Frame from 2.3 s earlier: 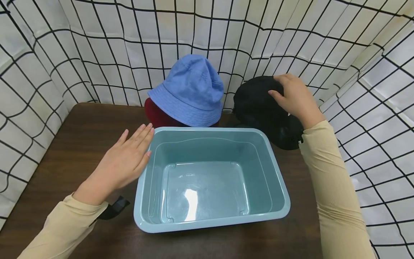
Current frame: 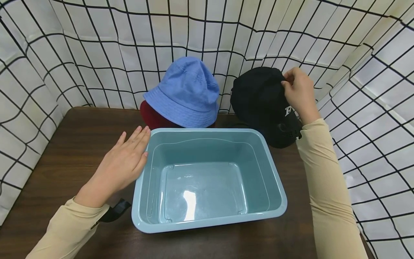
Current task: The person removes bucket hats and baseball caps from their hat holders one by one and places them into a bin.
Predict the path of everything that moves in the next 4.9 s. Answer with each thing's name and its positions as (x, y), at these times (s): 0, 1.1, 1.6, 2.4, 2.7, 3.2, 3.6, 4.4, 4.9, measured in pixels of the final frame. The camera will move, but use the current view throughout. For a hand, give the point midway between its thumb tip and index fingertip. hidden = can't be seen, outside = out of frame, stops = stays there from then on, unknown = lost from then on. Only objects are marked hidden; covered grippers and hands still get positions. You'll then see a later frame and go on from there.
black baseball cap: (265, 104) (265, 106) (267, 104) (267, 101) (265, 102) (250, 116) (238, 128) (216, 153) (202, 168)
right hand: (275, 80) (272, 80) (276, 79) (281, 74) (279, 75) (265, 87) (251, 99) (219, 125) (206, 145)

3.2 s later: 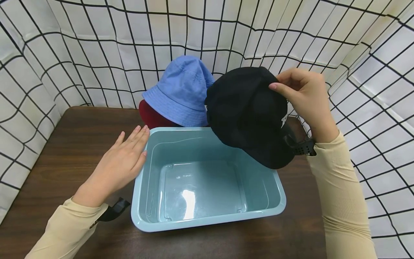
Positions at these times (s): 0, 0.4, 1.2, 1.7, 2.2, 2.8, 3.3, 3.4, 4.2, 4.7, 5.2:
black baseball cap: (249, 114) (237, 127) (215, 152) (201, 167) (201, 175) (201, 181) (200, 187) stops
right hand: (264, 86) (249, 98) (218, 123) (205, 144) (205, 158) (204, 168) (197, 171) (196, 172) (191, 173) (192, 173) (193, 170)

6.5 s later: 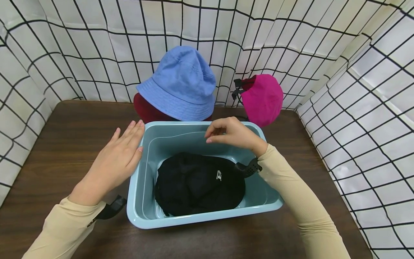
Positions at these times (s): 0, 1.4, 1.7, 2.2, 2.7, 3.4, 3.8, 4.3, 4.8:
right hand: (199, 141) (214, 118) (217, 114) (224, 109) (235, 103) (254, 93) (265, 88) (273, 85) (275, 87)

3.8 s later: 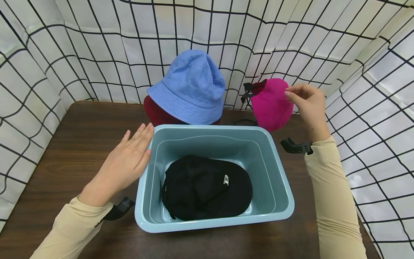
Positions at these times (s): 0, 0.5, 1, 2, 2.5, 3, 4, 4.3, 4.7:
pink baseball cap: (272, 104) (272, 104) (272, 104) (273, 104) (279, 103) (292, 99) (303, 102) (307, 103) (307, 98)
right hand: (276, 92) (284, 89) (286, 91) (280, 96) (288, 91) (304, 83) (304, 75) (304, 72) (311, 67)

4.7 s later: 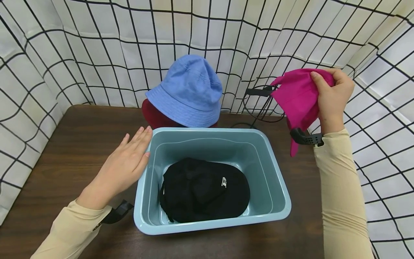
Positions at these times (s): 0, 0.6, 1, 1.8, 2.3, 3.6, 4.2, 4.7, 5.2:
pink baseball cap: (299, 99) (293, 94) (297, 90) (301, 87) (302, 87) (266, 130) (240, 178) (221, 186) (205, 188)
right hand: (304, 71) (298, 68) (304, 64) (310, 56) (311, 52) (264, 93) (231, 142) (202, 159) (184, 166)

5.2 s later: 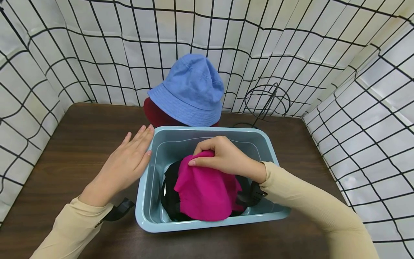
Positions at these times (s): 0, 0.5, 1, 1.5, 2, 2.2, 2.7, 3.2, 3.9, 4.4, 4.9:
pink baseball cap: (207, 187) (198, 186) (196, 187) (195, 192) stops
right hand: (186, 164) (178, 165) (178, 166) (178, 179) (177, 183) (177, 183) (177, 183) (177, 183) (177, 184) (177, 183) (176, 177)

